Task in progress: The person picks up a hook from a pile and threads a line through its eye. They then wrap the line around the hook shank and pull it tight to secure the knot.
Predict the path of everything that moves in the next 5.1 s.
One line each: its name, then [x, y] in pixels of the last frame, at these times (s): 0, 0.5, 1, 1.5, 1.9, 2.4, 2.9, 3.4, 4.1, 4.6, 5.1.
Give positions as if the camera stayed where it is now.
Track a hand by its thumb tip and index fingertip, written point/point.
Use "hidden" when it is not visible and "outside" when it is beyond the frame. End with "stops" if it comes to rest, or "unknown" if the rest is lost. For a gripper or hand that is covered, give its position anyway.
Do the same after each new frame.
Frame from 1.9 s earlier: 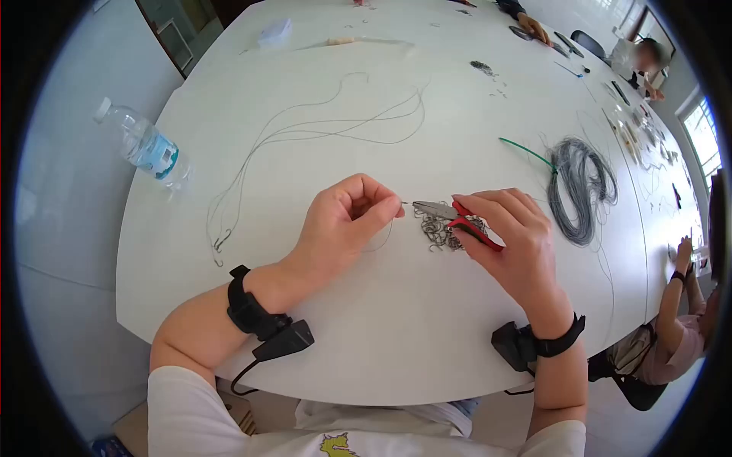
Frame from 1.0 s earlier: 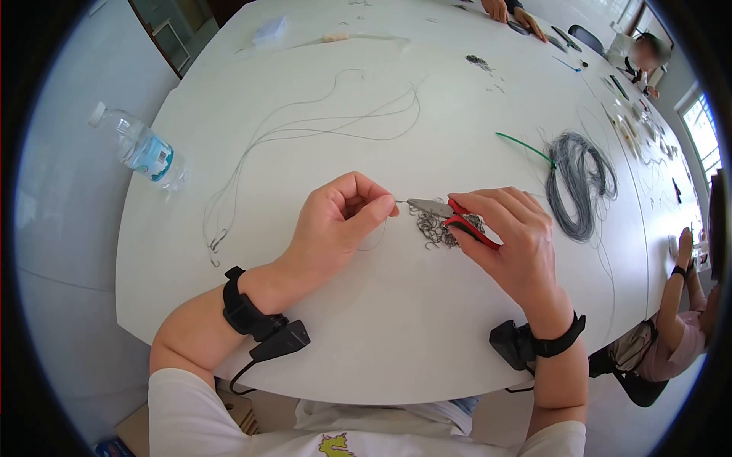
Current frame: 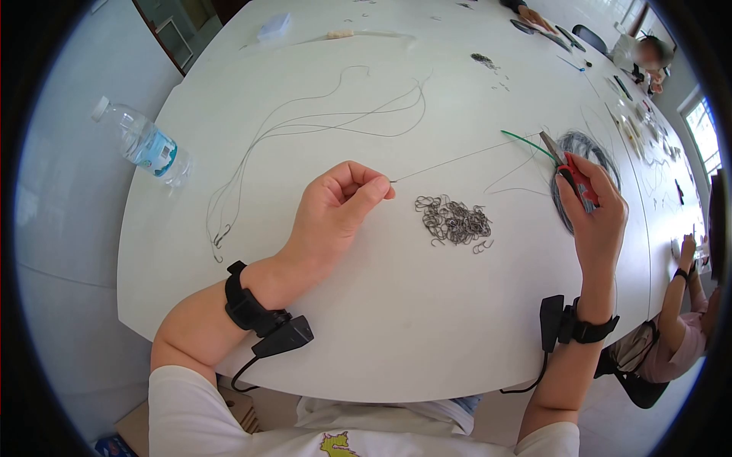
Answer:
red-handled pliers: [567, 168] [585, 177] [574, 195] stops
single fishing line with hook: [446, 165] [409, 203] [434, 243] [434, 246] [434, 245] [432, 251] [432, 251] [434, 250] [432, 253] [440, 241] [432, 249]
left hand: [385, 181]/[385, 190] [395, 198]/[393, 206] [411, 249]/[413, 247] [418, 244]/[420, 240] [415, 251]/[420, 241] [414, 256]/[416, 252] [414, 255]/[416, 251] [413, 254]/[420, 250] [413, 258]/[414, 253] [418, 247]/[421, 238] [411, 254]/[420, 245]
right hand: [562, 181]/[570, 161] [578, 188]/[584, 177] [489, 227]/[488, 198] [446, 254]/[449, 254] [447, 254]/[448, 256] [445, 257]/[447, 259] [446, 257]/[447, 259] [446, 257]/[447, 259] [448, 262]/[454, 260] [461, 250]/[469, 247] [444, 263]/[446, 252]

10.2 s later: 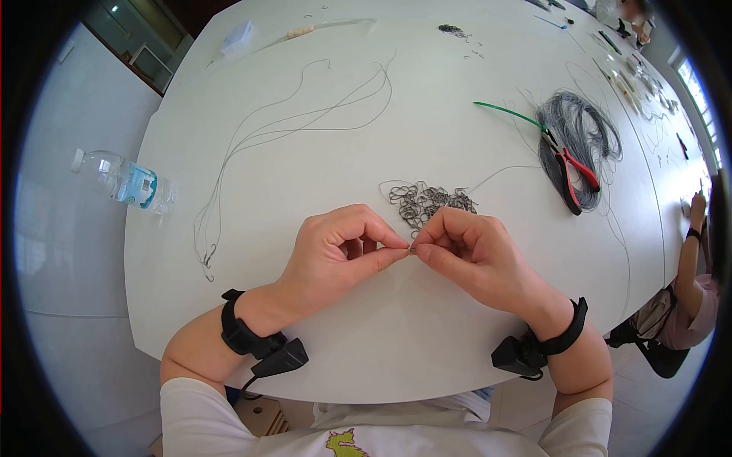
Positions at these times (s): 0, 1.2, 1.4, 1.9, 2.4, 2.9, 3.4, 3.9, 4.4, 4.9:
single fishing line with hook: [411, 249] [410, 248] [410, 248] [409, 247] [409, 246] [409, 244] [408, 246] [410, 247] [406, 242] [421, 227]
left hand: [390, 257]/[393, 251] [389, 255]/[390, 252] [388, 254]/[389, 251] [388, 254]/[389, 251] [388, 254]/[387, 252] [387, 253]/[385, 250] [388, 254]/[387, 252] [390, 254]/[388, 254] [387, 249]/[382, 248] [391, 239]/[387, 238]
right hand: [423, 249]/[425, 254] [424, 247]/[425, 252] [422, 247]/[424, 252] [422, 247]/[424, 252] [421, 247]/[422, 252] [422, 244]/[421, 250] [421, 248]/[423, 253] [422, 249]/[424, 253] [422, 253]/[423, 248] [446, 231]/[452, 226]

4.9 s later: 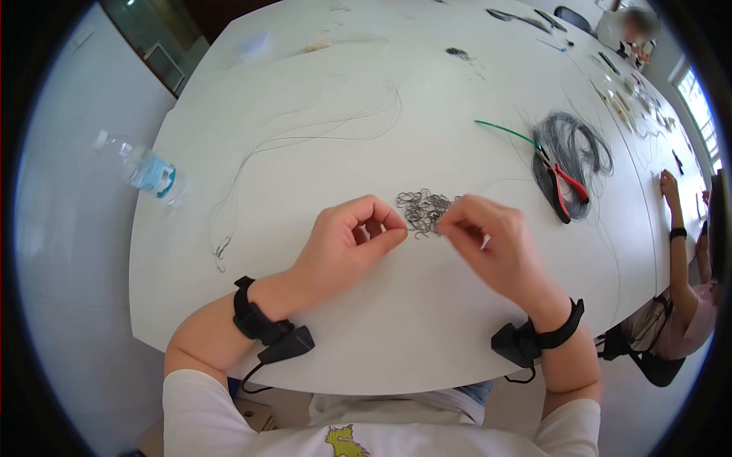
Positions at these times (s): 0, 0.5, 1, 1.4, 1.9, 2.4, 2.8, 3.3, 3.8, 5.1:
single fishing line with hook: [423, 232] [366, 170] [328, 147] [322, 153] [325, 149] [391, 138] hidden hidden hidden hidden
bunch of fishing lines with hooks: [278, 138] [278, 138] [278, 138] [278, 138] [279, 142] [354, 215] [418, 198] [434, 172] [496, 198] hidden
left hand: [398, 237]/[394, 236] [200, 217]/[201, 216] [201, 250]/[202, 251] [222, 224]/[208, 215] [232, 225]/[230, 229] [307, 259]/[309, 252] [321, 245]/[334, 238] [307, 223]/[315, 225] [318, 251]/[334, 253] [323, 213]/[327, 226]
right hand: [447, 230]/[452, 226] [544, 161]/[550, 159] [513, 116]/[510, 99] [521, 193]/[519, 186] [503, 225]/[501, 216] [331, 266]/[326, 238] [447, 176]/[462, 215] [536, 135]/[538, 159] [689, 150]/[664, 167] [622, 190]/[624, 188]

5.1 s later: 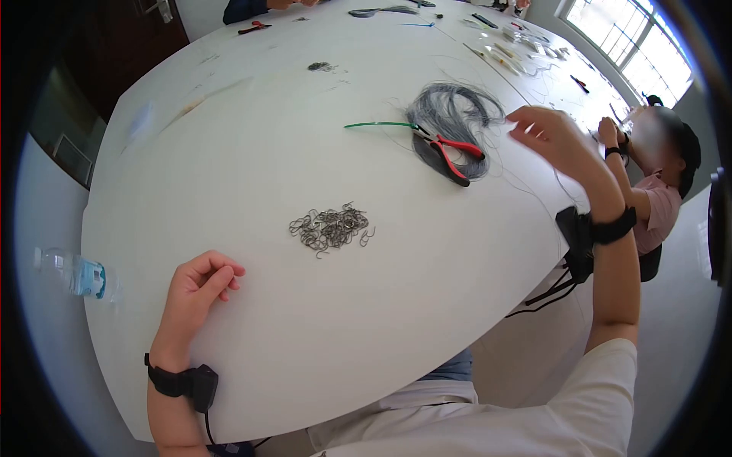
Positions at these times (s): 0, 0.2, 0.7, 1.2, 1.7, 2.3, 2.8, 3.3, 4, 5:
single strand of gray fishing line: hidden hidden hidden [328, 217] [280, 240] [286, 252] [185, 326] [182, 317] [180, 314] [186, 312]
left hand: [229, 267]/[237, 276] [231, 269]/[239, 277] [233, 272]/[241, 276] [300, 212]/[312, 209] unknown
right hand: [511, 132]/[514, 130] [439, 157]/[443, 150] [391, 160]/[393, 157] [351, 223]/[358, 218] [359, 203]/[368, 198] [356, 214]/[362, 209] [357, 226]/[358, 223] [357, 231]/[357, 229] [350, 246]/[346, 241] [346, 240]/[352, 237]

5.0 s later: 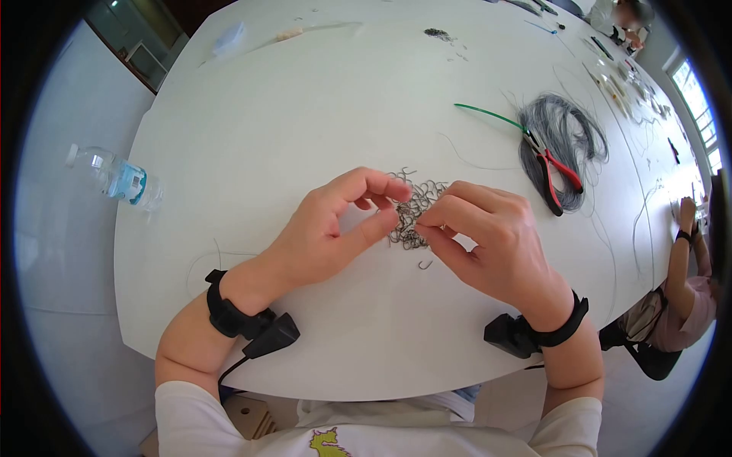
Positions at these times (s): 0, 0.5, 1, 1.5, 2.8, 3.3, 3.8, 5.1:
metal fishing hook: [424, 265] [424, 265] [424, 265] [422, 266] [398, 236] [392, 228] [399, 229] [398, 230]
left hand: [390, 215]/[404, 194] [397, 228]/[404, 221] [399, 231]/[400, 230] [391, 233]/[390, 232] [385, 236]/[379, 239] [380, 229]/[383, 232] [384, 231]/[392, 236] [386, 231]/[394, 231]
right hand: [431, 231]/[440, 231] [428, 235]/[435, 236] [430, 232]/[439, 229] [439, 265]/[443, 261] [412, 239]/[418, 234] [411, 243]/[417, 239] [418, 245]/[423, 246] [424, 246]/[432, 231]

